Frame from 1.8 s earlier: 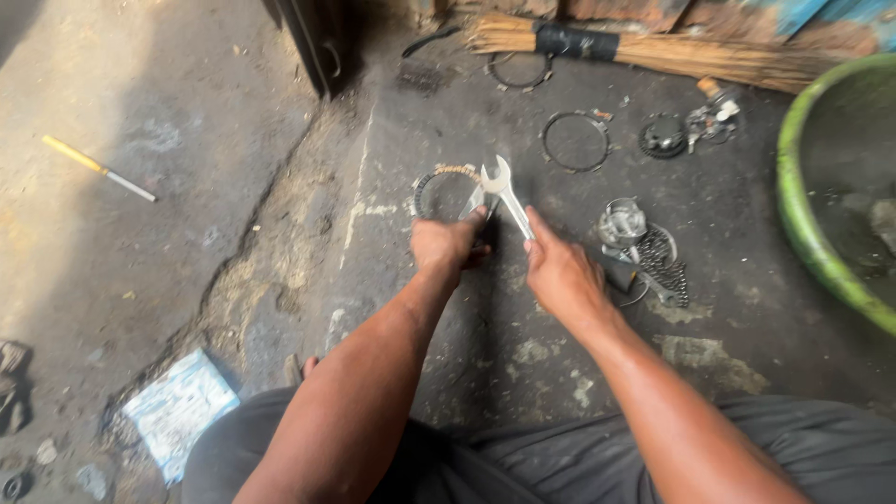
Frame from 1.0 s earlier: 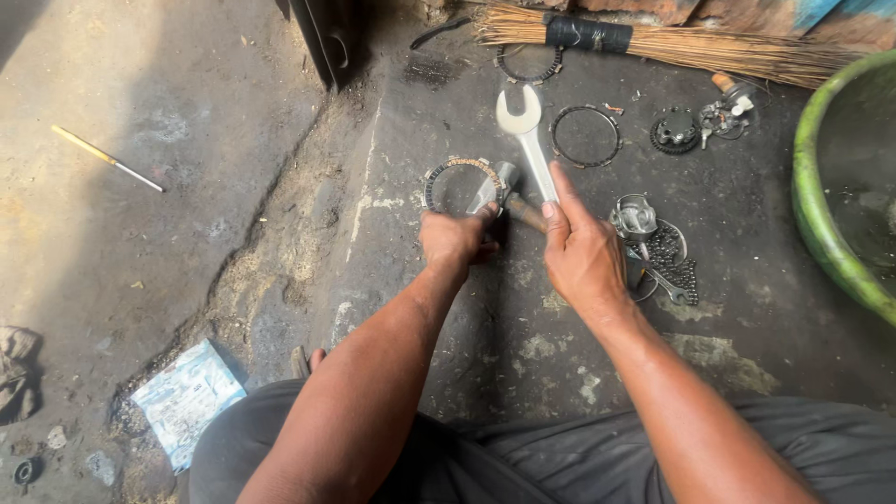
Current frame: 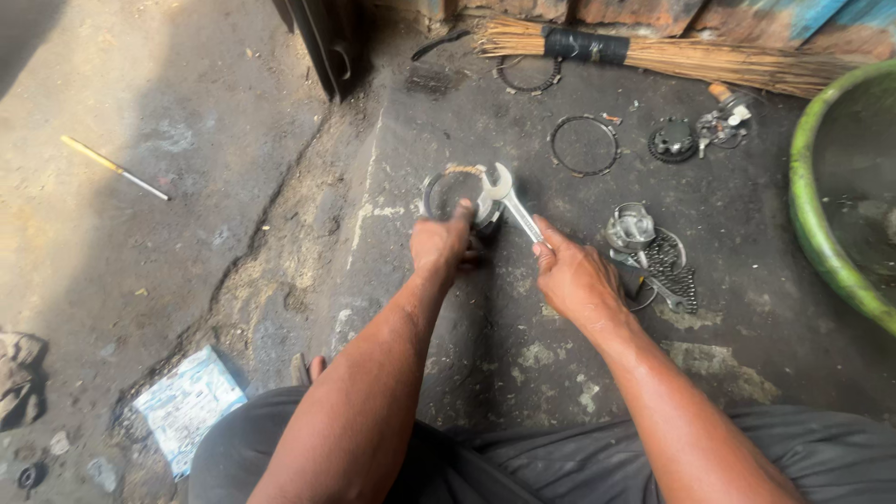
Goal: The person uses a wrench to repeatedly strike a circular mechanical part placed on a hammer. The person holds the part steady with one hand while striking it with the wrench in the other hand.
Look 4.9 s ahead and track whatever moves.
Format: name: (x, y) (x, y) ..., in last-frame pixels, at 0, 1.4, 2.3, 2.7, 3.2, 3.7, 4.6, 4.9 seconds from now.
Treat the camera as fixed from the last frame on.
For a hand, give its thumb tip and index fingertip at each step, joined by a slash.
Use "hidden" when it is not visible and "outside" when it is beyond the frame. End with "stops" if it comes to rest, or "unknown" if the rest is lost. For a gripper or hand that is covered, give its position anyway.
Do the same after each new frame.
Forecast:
large silver open-end wrench: (521, 216) (529, 213) (524, 201) (553, 185) (534, 182) (520, 221) (550, 169) (547, 168)
left hand: (469, 201)/(429, 225) (492, 231)/(431, 172) stops
right hand: (536, 246)/(538, 214) (551, 252)/(548, 234) (549, 243)/(549, 221) (566, 220)/(570, 190) (552, 234)/(560, 200) (537, 247)/(541, 212) (559, 226)/(574, 184) (559, 227)/(572, 189)

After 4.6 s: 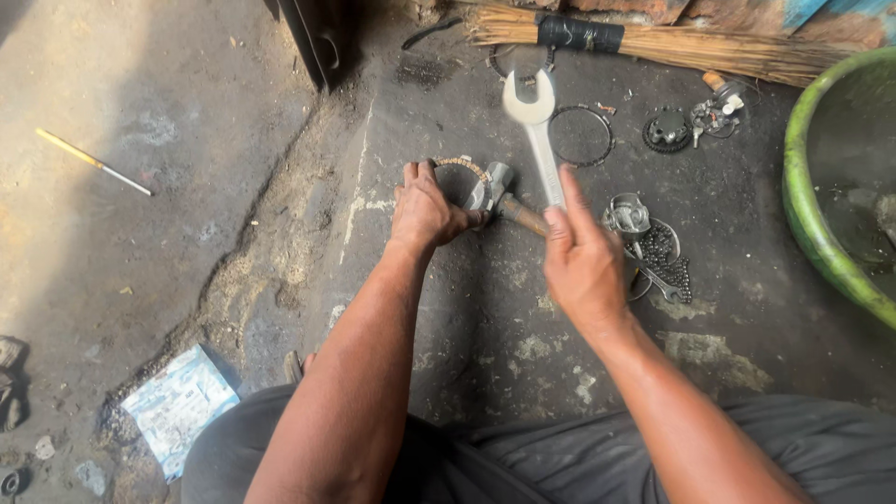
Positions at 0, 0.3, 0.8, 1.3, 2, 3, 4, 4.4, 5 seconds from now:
large silver open-end wrench: (545, 160) (541, 159) (515, 187) (516, 200) (530, 181) (543, 157) (518, 189) (539, 165) (519, 212)
right hand: (554, 218)/(569, 175) (554, 219)/(567, 180) (544, 239)/(549, 197) (539, 240)/(540, 198) (550, 228)/(559, 191) (553, 210)/(565, 165) (541, 232)/(547, 189) (559, 214)/(567, 178) (537, 243)/(543, 209)

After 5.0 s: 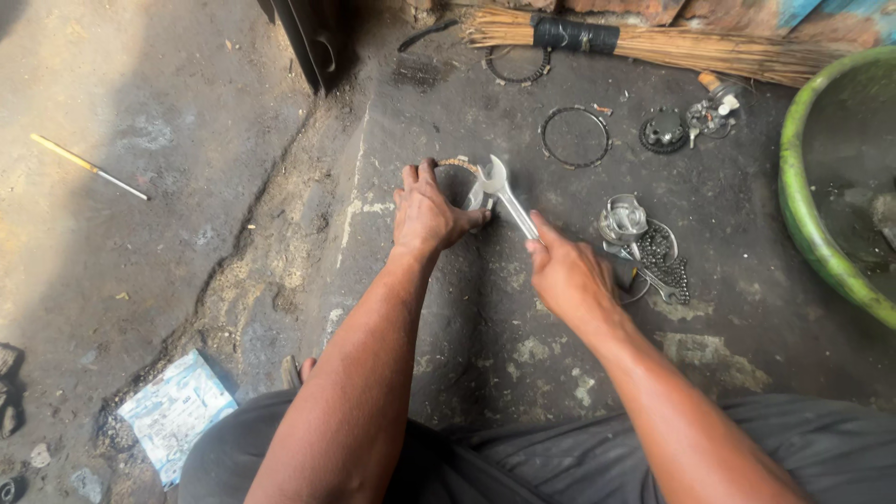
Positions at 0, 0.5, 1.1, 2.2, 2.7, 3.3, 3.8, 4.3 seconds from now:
large silver open-end wrench: (517, 213) (524, 171) (515, 209) (514, 208) (519, 206) (542, 227) (601, 168) (555, 219)
left hand: (487, 222)/(426, 162) (488, 224)/(428, 161) (485, 225)/(423, 161) (484, 226)/(429, 163) (486, 223)/(430, 160) (493, 229)/(420, 156) (498, 244)/(434, 168) (508, 238)/(425, 190)
right hand: (534, 244)/(540, 210) (543, 222)/(552, 180) (532, 243)/(533, 205) (526, 235)/(528, 195) (536, 241)/(537, 208) (525, 268)/(562, 235) (596, 210)/(583, 207) (551, 259)/(545, 213)

